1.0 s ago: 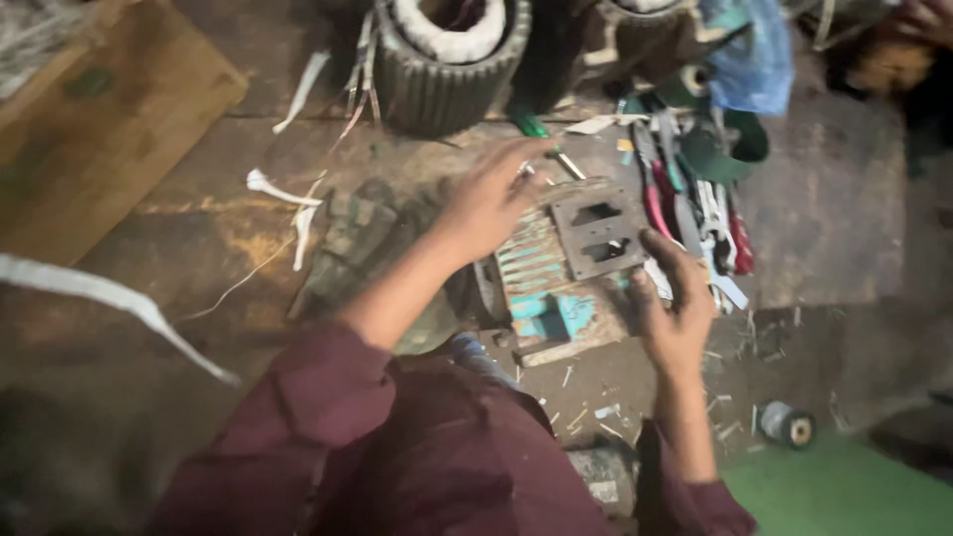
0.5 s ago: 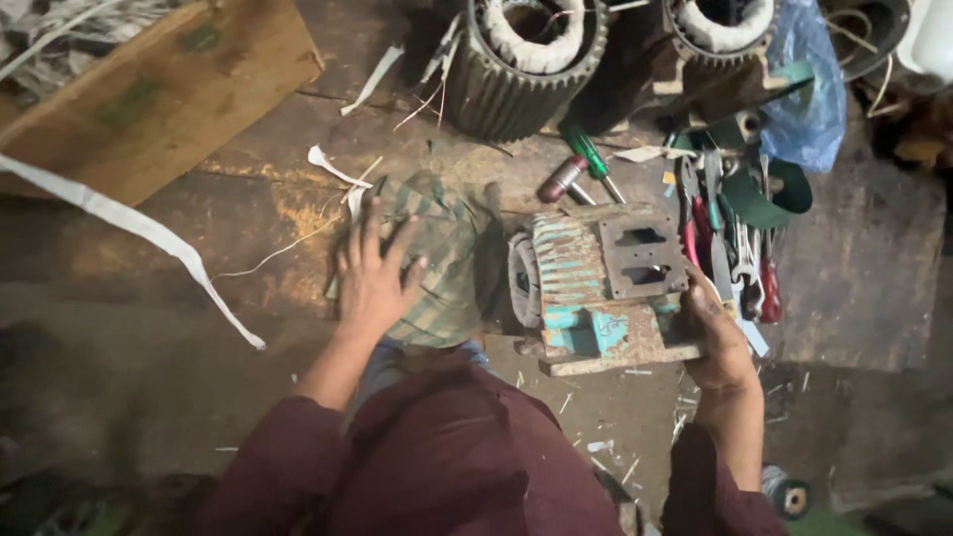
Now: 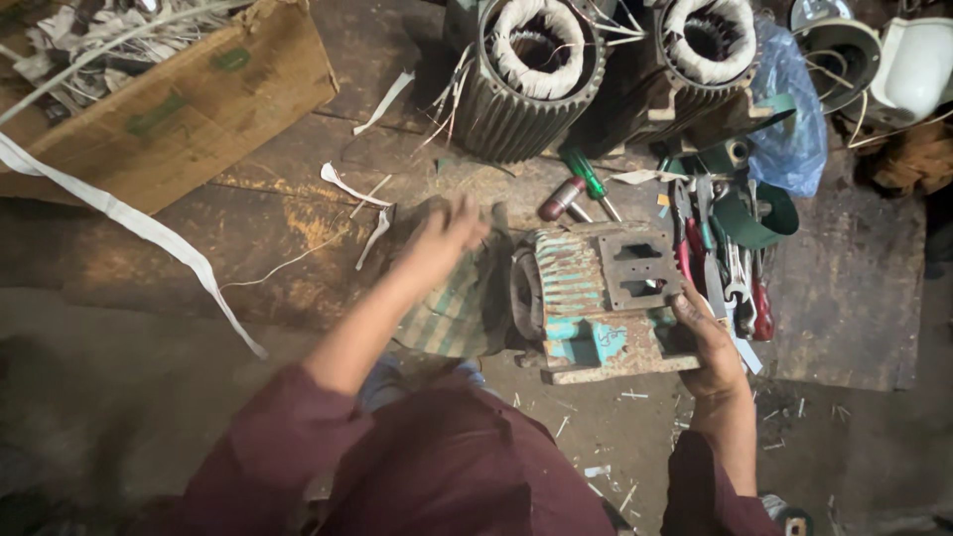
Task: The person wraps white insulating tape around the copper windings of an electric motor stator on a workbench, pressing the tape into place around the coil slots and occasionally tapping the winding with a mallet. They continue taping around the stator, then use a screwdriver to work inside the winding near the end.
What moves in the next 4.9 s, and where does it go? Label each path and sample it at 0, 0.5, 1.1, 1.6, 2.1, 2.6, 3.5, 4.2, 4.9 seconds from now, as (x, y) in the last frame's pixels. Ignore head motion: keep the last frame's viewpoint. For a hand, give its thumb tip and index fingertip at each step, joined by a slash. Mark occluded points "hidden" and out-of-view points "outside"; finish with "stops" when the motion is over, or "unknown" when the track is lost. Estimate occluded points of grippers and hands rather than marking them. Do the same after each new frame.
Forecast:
motor stator with copper windings in worn teal housing: (603, 301) (603, 305) (534, 298) (455, 265) (467, 279) (475, 278) (479, 266) stops
green-handled screwdriver: (599, 194) (599, 194) (599, 194) (599, 194) (599, 194) (599, 194) (663, 144) (740, 332) (560, 410)
left hand: (479, 195)/(475, 207) (476, 41)/(432, 10) (408, 277)/(399, 238) (383, 286)/(400, 246) (401, 332)/(411, 293) (400, 334)/(384, 285) (414, 405)/(382, 371) (479, 309)/(464, 285) (478, 309)/(464, 287)
right hand: (681, 300)/(663, 274) (684, 280)/(664, 269) (581, 321)/(616, 261) (527, 343)/(537, 303) (541, 352)/(537, 316) (582, 328)/(578, 288) (665, 185)/(664, 172) (876, 365)/(775, 330) outside/(613, 516)

